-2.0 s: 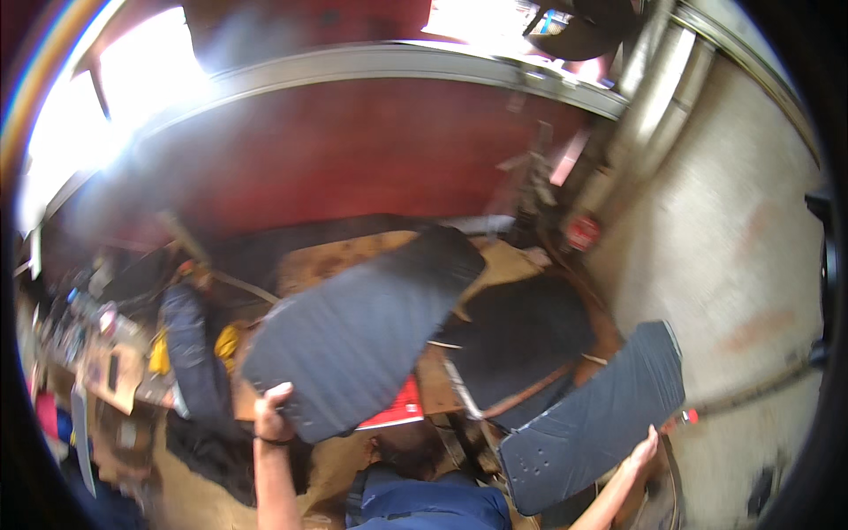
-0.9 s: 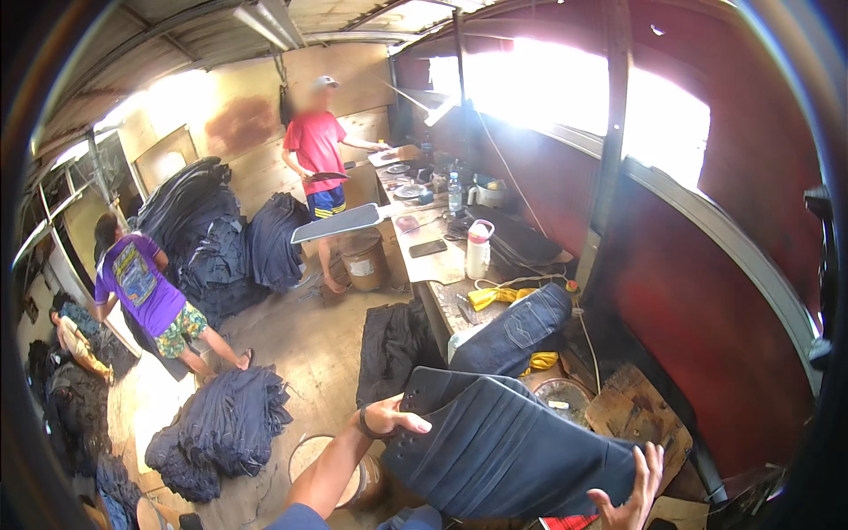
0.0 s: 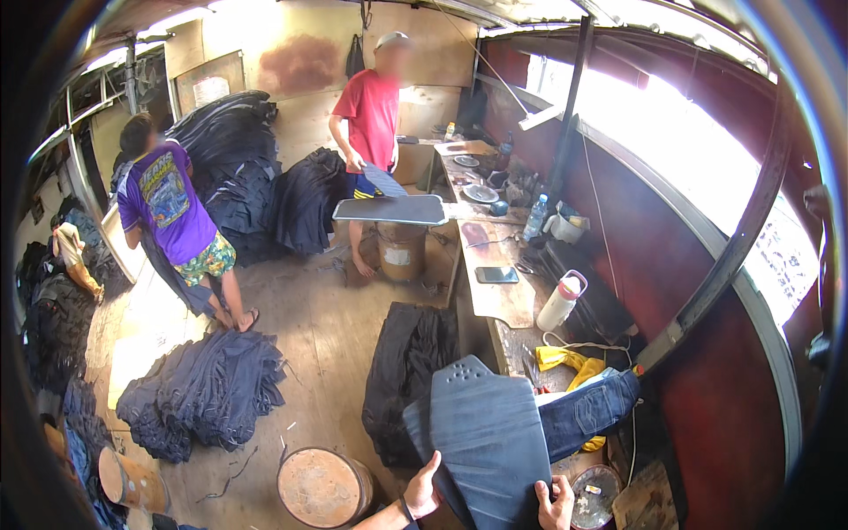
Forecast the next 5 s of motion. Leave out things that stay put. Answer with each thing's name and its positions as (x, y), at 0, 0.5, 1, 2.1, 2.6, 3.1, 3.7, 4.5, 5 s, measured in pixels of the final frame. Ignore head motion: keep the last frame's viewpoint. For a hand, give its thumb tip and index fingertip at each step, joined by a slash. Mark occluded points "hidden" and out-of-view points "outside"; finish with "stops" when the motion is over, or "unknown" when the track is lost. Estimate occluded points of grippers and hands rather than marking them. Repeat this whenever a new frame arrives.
dark ribbed template board: (490, 448) (507, 443) (531, 430) (512, 453) (466, 442) (477, 443) (506, 457) (491, 450) (471, 435)
gray-blue ribbed template board: (419, 424) (417, 422) (413, 405) (459, 393) hidden hidden hidden hidden hidden
left hand: (434, 452)/(455, 453) (404, 428)/(409, 424) (390, 421)/(391, 414) (458, 433)/(462, 424) (446, 430)/(450, 433) (442, 427)/(453, 415) (477, 432)/(484, 424) (477, 426)/(483, 427) (453, 410)/(462, 410)
right hand: (538, 483)/(548, 484) (551, 467)/(555, 472) (566, 470)/(570, 477) (526, 490)/(537, 489) (512, 517)/(529, 510) outside outside outside unknown

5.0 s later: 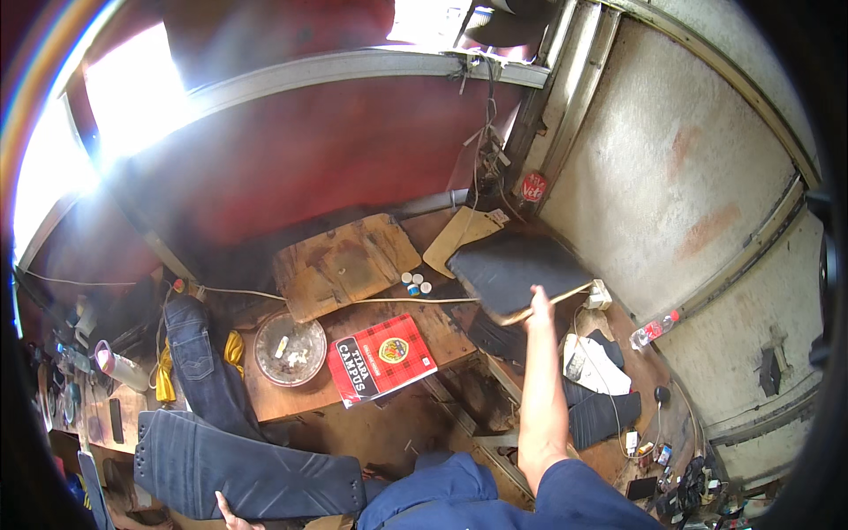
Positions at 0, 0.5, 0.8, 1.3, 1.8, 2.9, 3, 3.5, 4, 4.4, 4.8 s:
dark ribbed template board: (238, 474) (256, 472) (253, 466) (255, 469) (258, 469) (262, 466) (260, 466) (259, 445) (263, 449) (274, 453) (265, 455)
stack of black pads with plywood backing: (519, 274) (523, 304) (516, 299) (515, 289) (561, 234) (528, 286) (517, 289) (509, 300) (543, 282) (564, 268) (539, 288)
left hand: (215, 497)/(218, 483) (231, 492)/(235, 481) (229, 493)/(230, 481) (228, 489)/(234, 479) (231, 489)/(236, 478) (237, 484)/(244, 473) (235, 483)/(242, 473) (221, 464)/(228, 456) (240, 467)/(246, 455) (247, 473)/(254, 460) (247, 475)/(249, 463)
right hand: (531, 285)/(527, 289) (528, 327)/(528, 333) (509, 319)/(527, 336) (508, 304)/(525, 322) (589, 245)/(583, 252) (552, 288)/(549, 291) (533, 300)/(532, 306) (498, 322)/(523, 339) (574, 288)/(568, 293) (598, 272)/(590, 276) (568, 299)/(560, 302)

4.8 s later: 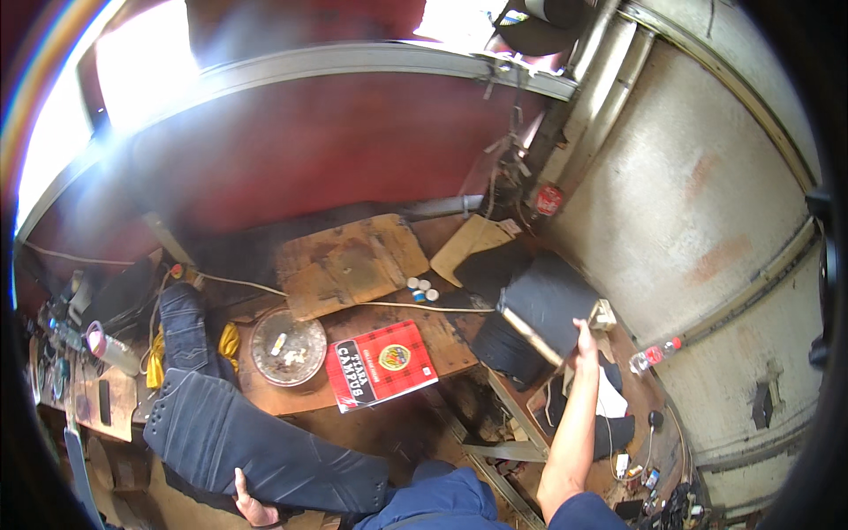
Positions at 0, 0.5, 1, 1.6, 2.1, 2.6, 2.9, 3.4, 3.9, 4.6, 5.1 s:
dark ribbed template board: (254, 453) (239, 447) (230, 437) (207, 460) (175, 467) (147, 466) (137, 477) (119, 466) (101, 465) (94, 415) (86, 464)
gray-blue ribbed template board: hidden hidden hidden (192, 510) outside outside (105, 504) (98, 492) hidden hidden hidden
stack of black pads with plywood backing: (546, 305) (529, 317) (516, 313) stops
left hand: (235, 473)/(238, 460) (234, 470)/(228, 459) (220, 459)/(226, 450) (220, 522)/(218, 519) outside unknown
right hand: (574, 318)/(565, 319) (541, 348)/(554, 354) (286, 458)/(287, 424) (250, 474)/(253, 455) (215, 470)/(208, 454) (177, 474)/(175, 459) (157, 501)/(156, 490) (140, 500)/(141, 490) (124, 488)/(129, 474) (144, 325)/(152, 321) (149, 284)/(170, 288)

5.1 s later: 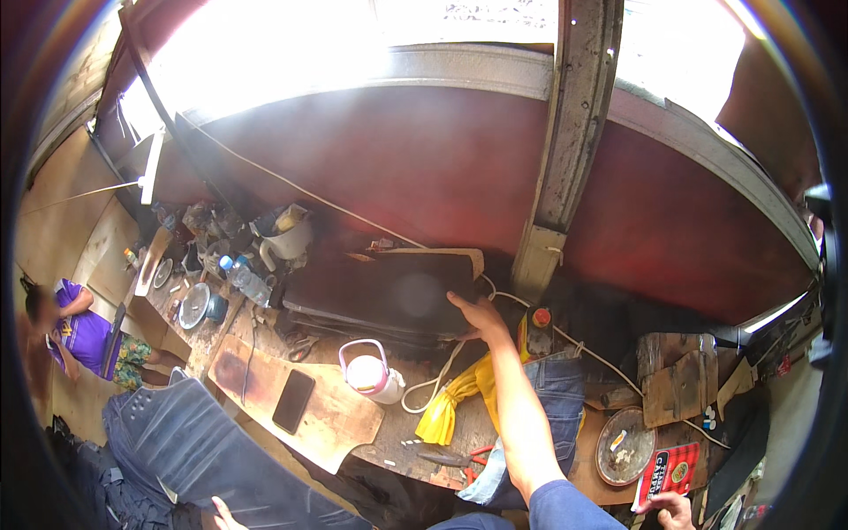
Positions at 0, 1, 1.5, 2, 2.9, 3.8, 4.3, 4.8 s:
dark ribbed template board: (219, 464) (238, 443) (243, 459) (244, 457) (227, 447) (222, 481) (190, 441) (206, 438)
thick stack of black template boards: (378, 291) (353, 280) (331, 273) (350, 276) hidden (341, 273) stops
left hand: (215, 497)/(214, 493) (210, 476)/(213, 466) (216, 491)/(220, 482) (218, 490)/(223, 478) (192, 485)/(198, 476) (194, 487)/(197, 503) (163, 464)/(163, 456) (178, 437)/(174, 424)
right hand: (451, 293)/(467, 302) (439, 248)/(438, 255) (416, 219)/(423, 229) (416, 257)/(445, 261) (400, 247)/(402, 247) (192, 460)/(204, 453) (175, 444)/(193, 436) (193, 437)/(217, 446)

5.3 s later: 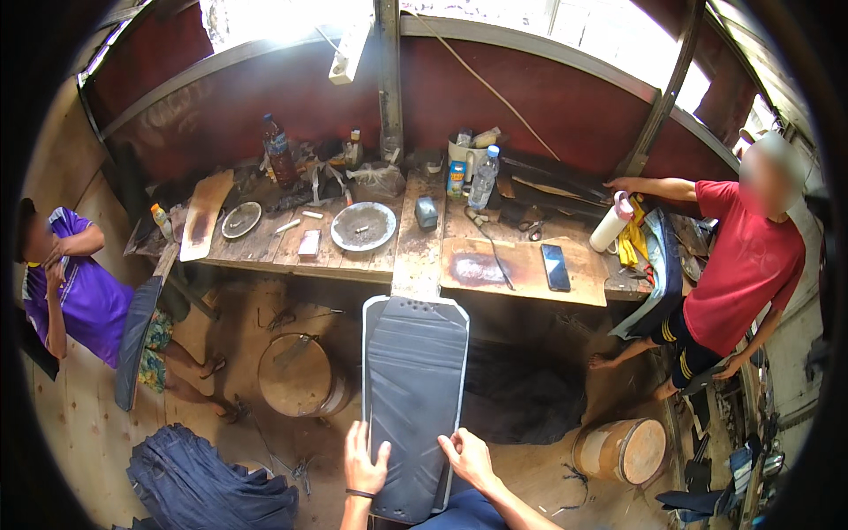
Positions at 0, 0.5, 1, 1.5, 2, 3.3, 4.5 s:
dark ribbed template board: (411, 404) (415, 406) (415, 402) (425, 402) (423, 395) (413, 385) (413, 385)
left hand: (390, 446)/(361, 423) (385, 440)/(371, 422) (371, 426)/(362, 410) (374, 418)/(376, 419) (321, 384)/(316, 385) (352, 298)/(359, 305) (435, 336)/(454, 315)
right hand: (439, 440)/(455, 444) (438, 435)/(454, 441) (438, 445)/(456, 441) (443, 448)/(462, 446) (446, 452)/(465, 452) (459, 292)/(479, 292) (451, 391)/(461, 403)

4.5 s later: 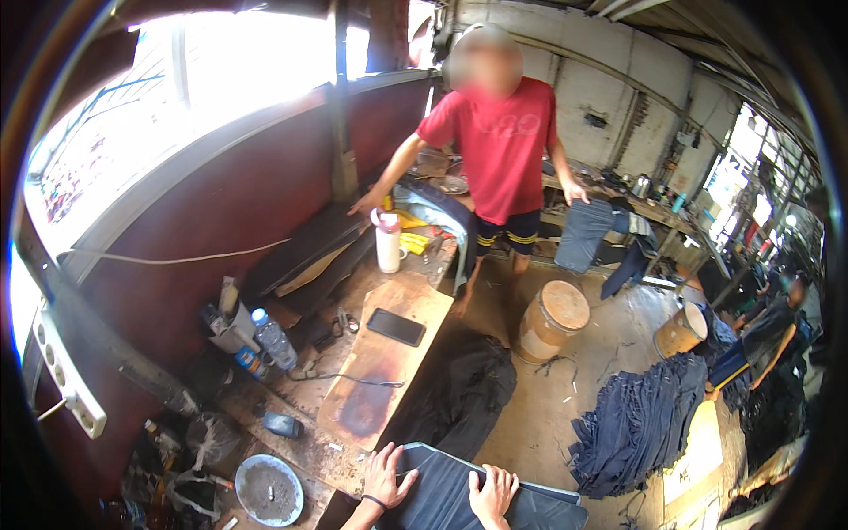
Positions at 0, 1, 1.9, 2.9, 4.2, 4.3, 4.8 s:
thick stack of black template boards: (302, 252) (302, 252) (302, 252) (302, 252) (312, 267) (316, 263) (321, 271)
plywood template board: (311, 272) (311, 272) (334, 277) (357, 251) (484, 165) stops
left hand: (417, 474)/(399, 448) (418, 474)/(401, 450) (429, 487)/(411, 459) (427, 483)/(409, 456) (424, 492)/(417, 473) stops
right hand: (473, 474)/(486, 468) (429, 346)/(429, 344) (347, 281)/(353, 281) (356, 234)/(363, 232) (313, 247)/(340, 245) (319, 246)/(346, 245) (337, 256)/(374, 253)

